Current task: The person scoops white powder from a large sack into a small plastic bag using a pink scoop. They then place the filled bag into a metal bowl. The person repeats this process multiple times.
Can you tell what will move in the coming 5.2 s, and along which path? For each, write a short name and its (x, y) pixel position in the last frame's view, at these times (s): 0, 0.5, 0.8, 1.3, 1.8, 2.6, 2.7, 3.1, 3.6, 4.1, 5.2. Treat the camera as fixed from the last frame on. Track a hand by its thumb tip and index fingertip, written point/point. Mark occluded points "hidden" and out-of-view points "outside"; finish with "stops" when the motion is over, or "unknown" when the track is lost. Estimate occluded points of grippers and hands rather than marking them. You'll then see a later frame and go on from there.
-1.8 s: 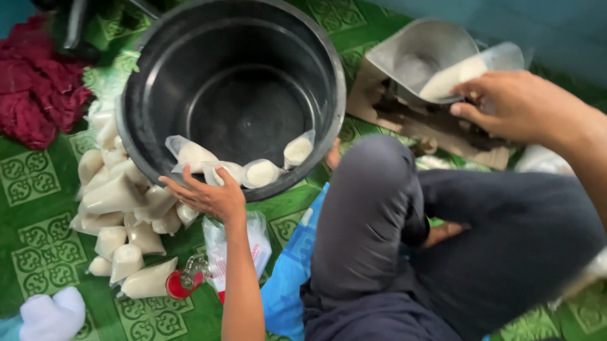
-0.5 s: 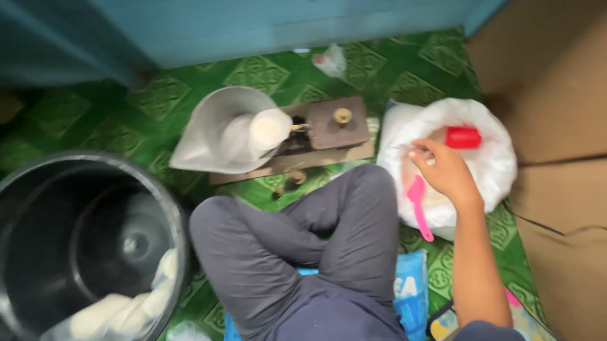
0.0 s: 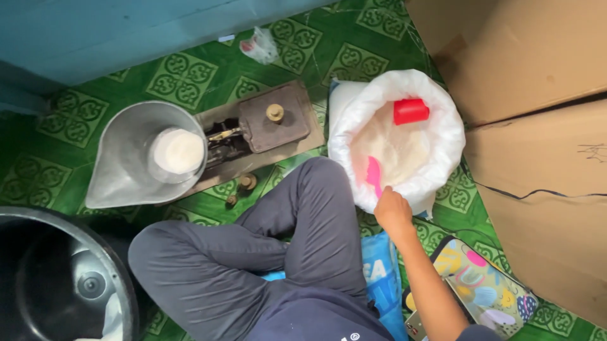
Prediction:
pink plastic scoop: (376, 180) (377, 148) (387, 152) (399, 162) (410, 156) (276, 160) (244, 163) (186, 161) (154, 160) stops
right hand: (382, 203)/(388, 197) (385, 172)/(381, 159) (397, 175)/(389, 164) (408, 179)/(406, 175) (418, 173)/(421, 167) (316, 165)/(313, 146) (284, 164)/(282, 148) (226, 158)/(231, 144) (190, 154)/(202, 144) (185, 154)/(199, 145) (189, 154)/(205, 142)

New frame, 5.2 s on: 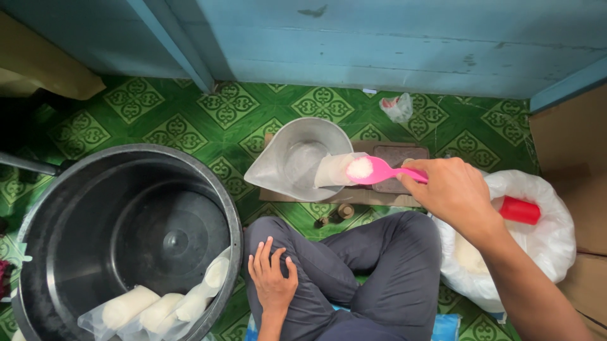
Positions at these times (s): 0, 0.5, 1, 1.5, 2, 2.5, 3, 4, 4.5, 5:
pink plastic scoop: (390, 171) (419, 186) (528, 248) (507, 261) (534, 254) (418, 194) (385, 182) (379, 176) stops
left hand: (286, 259)/(284, 251) (285, 260)/(282, 252) (289, 261)/(285, 253) (284, 258)/(279, 254) (310, 250)/(308, 243) (341, 217)/(329, 197) (337, 195)/(328, 174) (332, 186)/(330, 168) stops
right hand: (403, 175)/(404, 170) (437, 196)/(435, 186) (543, 270)/(547, 261) (511, 287)/(511, 268) (582, 276)/(582, 270) (452, 207)/(457, 202) (398, 192)/(400, 192) (416, 176)/(410, 170) stops

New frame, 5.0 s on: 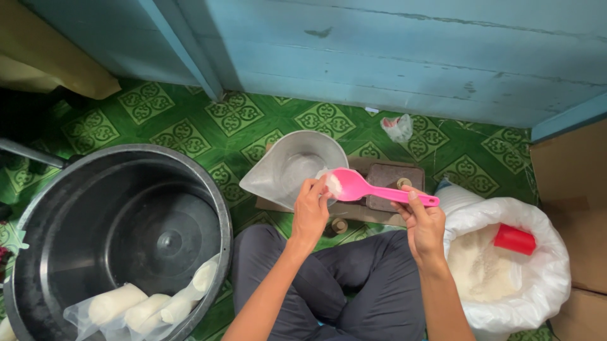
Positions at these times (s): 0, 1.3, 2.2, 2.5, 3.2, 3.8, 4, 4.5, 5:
pink plastic scoop: (376, 190) (374, 190) (394, 191) (402, 193) (436, 214) (529, 292) (512, 291) (516, 291) (485, 296)
small plastic bag of white powder: (323, 182) (325, 183) (329, 184) (337, 184) stops
left hand: (330, 195)/(327, 178) (338, 200)/(325, 175) (326, 202)/(318, 177) (316, 210)/(310, 188) (316, 246)/(314, 230) (336, 276)/(334, 258) (344, 276)/(340, 257) (336, 304)/(331, 286) outside/(224, 335)
right hand: (413, 193)/(407, 187) (410, 194)/(405, 189) (435, 197)/(430, 190) (446, 200)/(439, 192) (487, 228)/(478, 218) (572, 327)/(562, 318) (517, 308)/(524, 305) (524, 304)/(526, 298) (489, 303)/(495, 303)

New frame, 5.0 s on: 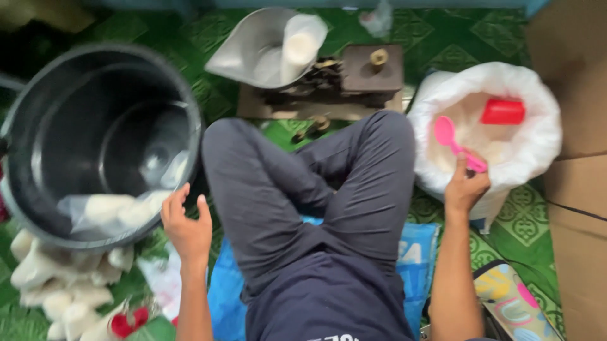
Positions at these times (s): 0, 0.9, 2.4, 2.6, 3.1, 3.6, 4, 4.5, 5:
pink plastic scoop: (457, 148) (447, 132) (462, 129) (474, 133) (481, 135) (484, 129) (478, 135) (473, 127) (468, 121)
left hand: (200, 199)/(188, 187) (183, 199)/(172, 193) (172, 192)/(170, 184) (182, 188)/(170, 186) (172, 168)/(163, 168) (176, 161)/(164, 162) (175, 157)/(163, 160) (176, 153)/(165, 155) (177, 143)/(165, 143)
right hand: (461, 152)/(467, 152) (449, 115)/(449, 124) (469, 121)/(472, 115) (482, 127)/(496, 133) (488, 131)/(500, 143) (486, 124)/(490, 119) (485, 126)/(491, 140) (472, 122)/(517, 113) (373, 48)/(381, 42)

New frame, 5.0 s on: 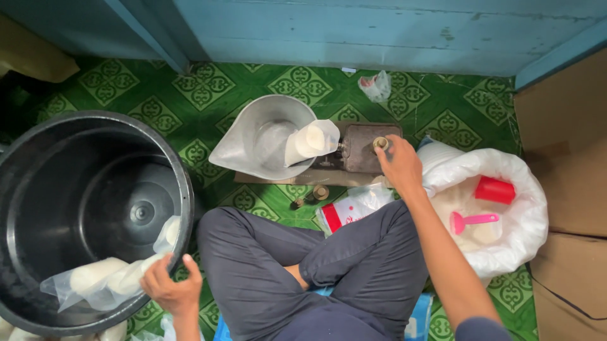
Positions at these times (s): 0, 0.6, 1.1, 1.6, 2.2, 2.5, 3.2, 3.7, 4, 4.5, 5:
small plastic bag of white powder: (309, 142) (309, 142) (309, 142) (309, 142) (303, 145) (300, 142) (252, 183) (265, 265) (265, 262) (270, 260) (271, 261)
brass scale weight: (380, 145) (350, 187) (346, 206) stops
left hand: (183, 257)/(170, 255) (256, 261)/(252, 256) (253, 253)/(251, 250) (254, 247)/(252, 244) (249, 253)/(249, 250) (245, 253)/(245, 252) (284, 245)/(230, 209) (292, 272)/(273, 244) (283, 264)/(263, 238) (287, 265)/(267, 237) (280, 262)/(267, 237)
right hand: (379, 148)/(386, 140) (353, 181)/(357, 182) (346, 206)/(350, 206) (331, 162)/(334, 141) (326, 141)/(317, 142) (326, 136)/(314, 139) (269, 194)/(254, 203) (272, 278)/(268, 280) (338, 199)/(338, 193) (398, 152)/(406, 142) (392, 157)/(404, 146)

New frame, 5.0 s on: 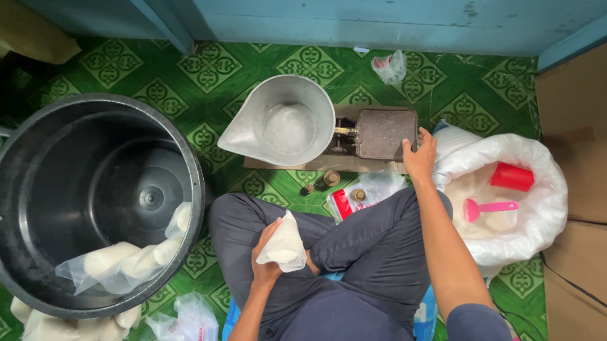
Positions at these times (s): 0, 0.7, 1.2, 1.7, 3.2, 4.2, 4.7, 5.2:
right hand: (407, 139)/(421, 128) (408, 138)/(420, 129) (408, 139)/(420, 130) (414, 136)/(418, 128) (419, 137)/(419, 125) (418, 135)/(426, 127) (411, 139)/(423, 132) (407, 142)/(423, 133)

